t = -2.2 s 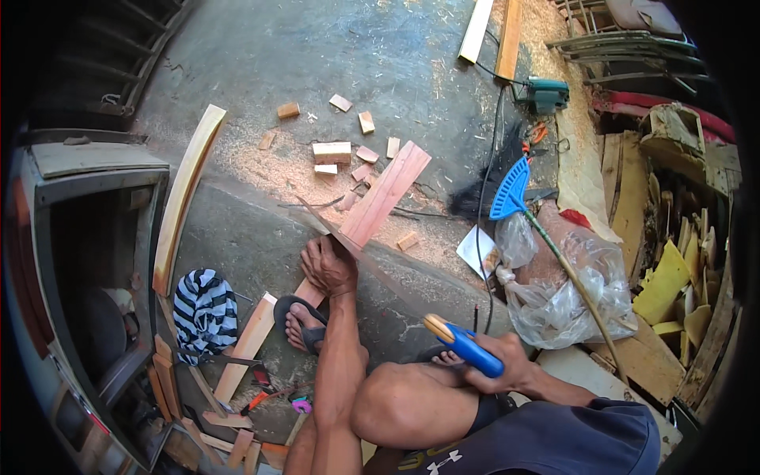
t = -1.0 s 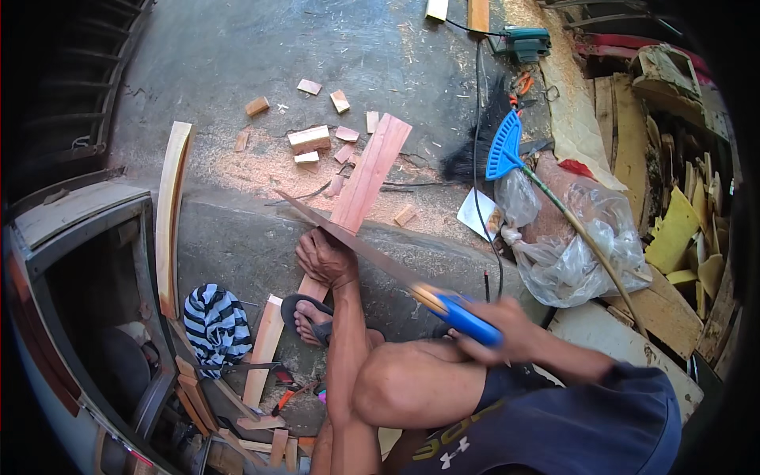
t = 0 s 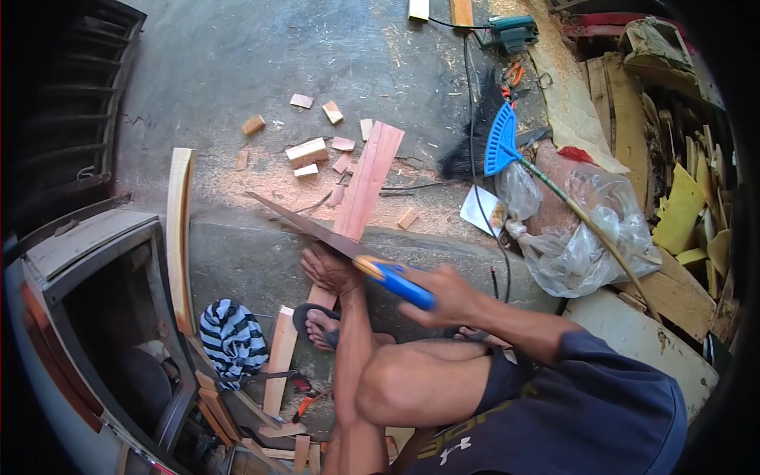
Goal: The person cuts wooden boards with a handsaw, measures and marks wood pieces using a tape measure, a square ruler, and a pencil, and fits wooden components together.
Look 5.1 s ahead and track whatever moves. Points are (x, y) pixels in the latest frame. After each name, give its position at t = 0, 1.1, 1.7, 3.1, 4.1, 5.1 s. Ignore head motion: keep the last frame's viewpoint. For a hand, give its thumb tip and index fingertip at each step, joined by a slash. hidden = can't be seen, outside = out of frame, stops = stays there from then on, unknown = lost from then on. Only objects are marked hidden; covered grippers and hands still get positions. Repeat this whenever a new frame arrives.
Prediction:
handsaw with blue and orange handle: (344, 247) (414, 276) (366, 255) (447, 299) (386, 253) (357, 251)
right hand: (427, 311)/(414, 282) (459, 324)/(440, 291) (451, 325)/(435, 296) (519, 353)/(500, 326) (452, 310)/(439, 282) (443, 314)/(426, 284)

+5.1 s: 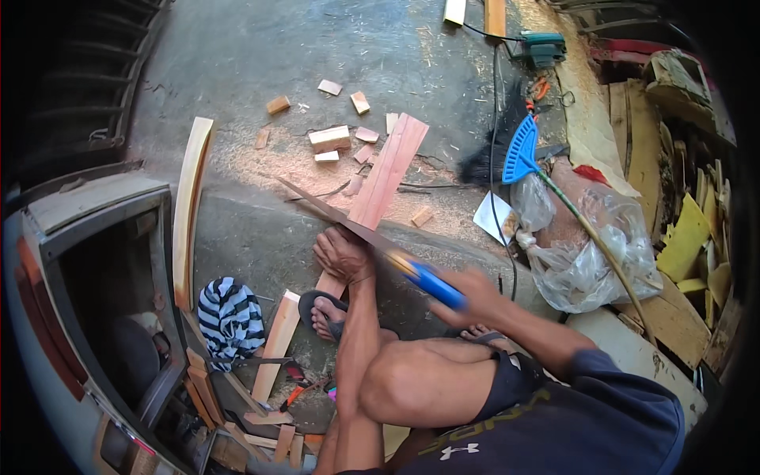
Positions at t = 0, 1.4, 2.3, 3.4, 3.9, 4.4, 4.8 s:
handsaw with blue and orange handle: (374, 241) (467, 299) (481, 293) (515, 170) (510, 199) stops
short pinkish wooden board: (388, 172) (393, 171) (399, 169) (384, 147) (244, 386) outside (383, 461)
short pinkish wooden board: (332, 281) (333, 282) (339, 277) (334, 254) stops
left hand: (340, 225)/(338, 239) (342, 224)/(338, 237) (342, 224)/(339, 236) (381, 174)/(358, 154) (261, 380)/(239, 377) outside (379, 460)/(373, 459)
right hand: (449, 315)/(436, 283) (511, 360)/(499, 332) (517, 358)/(514, 331) (484, 242)/(487, 221) (475, 258)/(474, 240) (468, 260)/(458, 253) (402, 353)/(388, 353)

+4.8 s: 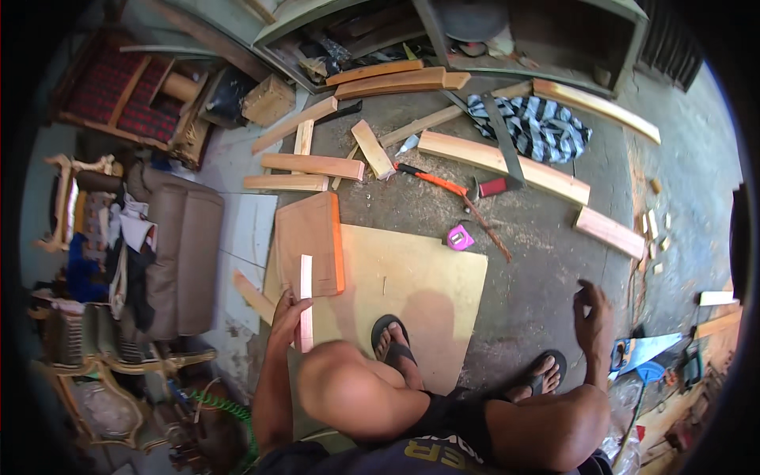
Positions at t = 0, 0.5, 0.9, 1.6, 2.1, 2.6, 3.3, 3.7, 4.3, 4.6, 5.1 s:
short pinkish wooden board: (306, 303) (323, 247) (319, 253) (324, 237) (321, 257) (321, 259) (326, 261) stops
left hand: (312, 297)/(305, 288) (347, 249)/(325, 241) (329, 246)/(336, 245) (341, 283)/(324, 280) (330, 307)/(308, 298) (318, 296)/(309, 284) (321, 298)/(315, 289) stops
right hand: (580, 299)/(581, 284) (542, 291)/(540, 276) (376, 273)/(362, 229) (344, 201)/(328, 202) (362, 214)/(348, 206) (358, 233)/(344, 218) (359, 228)/(345, 219) (356, 223)/(342, 218) (354, 225)/(342, 220) (355, 226)/(344, 217) (361, 229)/(348, 214)

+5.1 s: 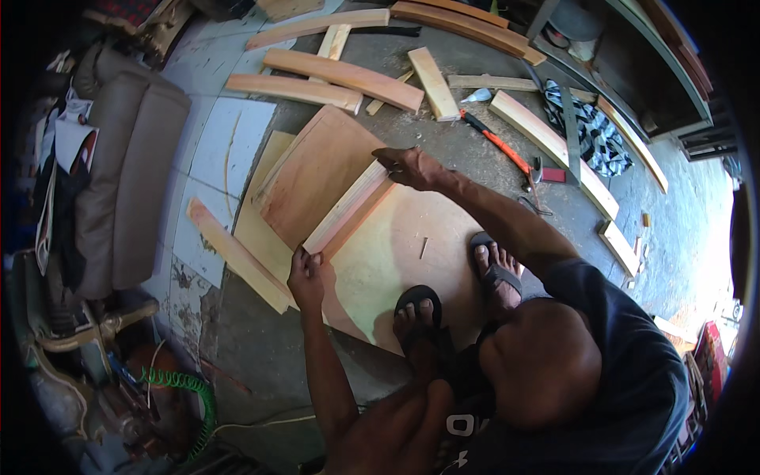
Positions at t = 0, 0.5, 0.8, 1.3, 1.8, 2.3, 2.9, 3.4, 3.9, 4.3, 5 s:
left hand: (314, 258)/(301, 245) (422, 337)/(415, 314) (462, 400)/(474, 351) (442, 434)/(473, 367) (433, 434)/(468, 375) (437, 436)/(474, 375) (445, 430)/(473, 381) (444, 427)/(471, 368) (434, 431)/(466, 381) (436, 442)/(463, 381) (346, 240)/(318, 220)
right hand: (388, 174)/(375, 152) (459, 271)/(467, 249) (507, 361)/(506, 323) (519, 343)/(527, 326) (519, 349)/(523, 330) (523, 350)/(527, 337) (516, 350)/(522, 334) (516, 347)/(522, 332) (513, 348)/(521, 333) (514, 351)/(520, 335) (457, 279)/(462, 268)

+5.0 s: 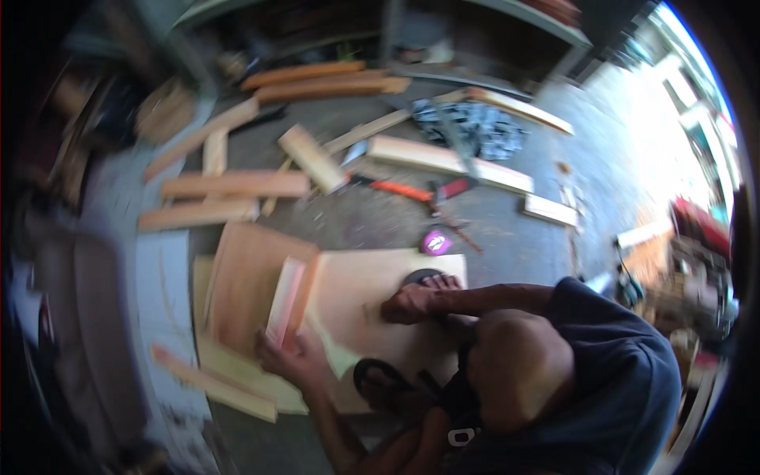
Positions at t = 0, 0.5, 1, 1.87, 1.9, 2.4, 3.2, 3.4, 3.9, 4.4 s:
short pinkish wooden board: (286, 303) (439, 263) (554, 207) (557, 217) (555, 215) (555, 215) (551, 209) (546, 212) (544, 209) (553, 199)
short pinkish wooden board: (551, 210) (551, 210) (551, 210) (540, 211) (538, 209) (537, 232) (537, 233) (533, 238) (533, 237) (538, 215)
left hand: (289, 339)/(256, 334) (395, 284)/(384, 264) (515, 213)/(523, 200) (517, 213)/(509, 204) (516, 207)/(508, 196) (524, 221)/(515, 213) (522, 227)/(513, 221) (516, 234)/(504, 229) (518, 242)/(503, 233) (524, 237)/(512, 220)
right hand: (398, 329)/(399, 316) (520, 263)/(515, 258) (530, 263)/(526, 257) (536, 257)/(547, 230) (534, 255)/(545, 228) (546, 260)/(553, 234) (547, 259)/(552, 231) (545, 261)/(544, 231) stops

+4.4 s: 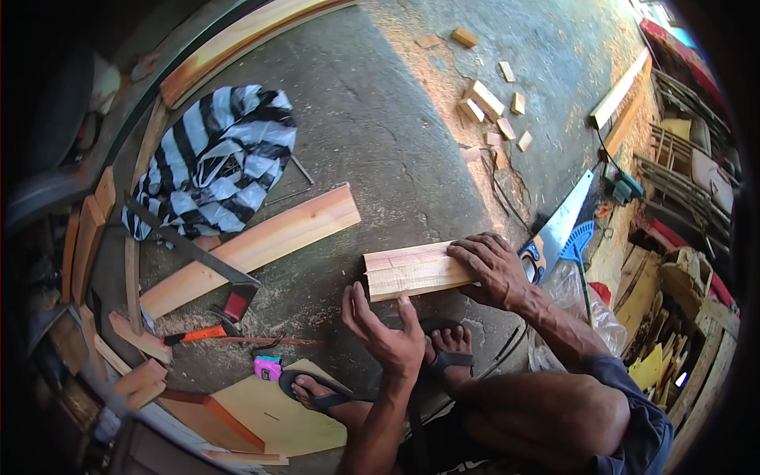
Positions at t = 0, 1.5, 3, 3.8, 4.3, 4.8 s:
short pinkish wooden board: (422, 278) (416, 249) (438, 250) (440, 240) (423, 205) (421, 201)
short pinkish wooden board: (418, 255) (452, 232) (436, 264) (435, 251) (435, 222) (434, 191)
left hand: (400, 297)/(368, 282) (426, 262)/(422, 231) (453, 257)/(453, 235) (450, 252)/(458, 222) (441, 221)/(435, 186) (432, 215)/(423, 181)
right hand: (460, 287)/(449, 248) (492, 269)/(493, 257) (502, 418)/(505, 415) (502, 355)/(504, 341) (517, 301)/(516, 291) (507, 261)/(510, 251)

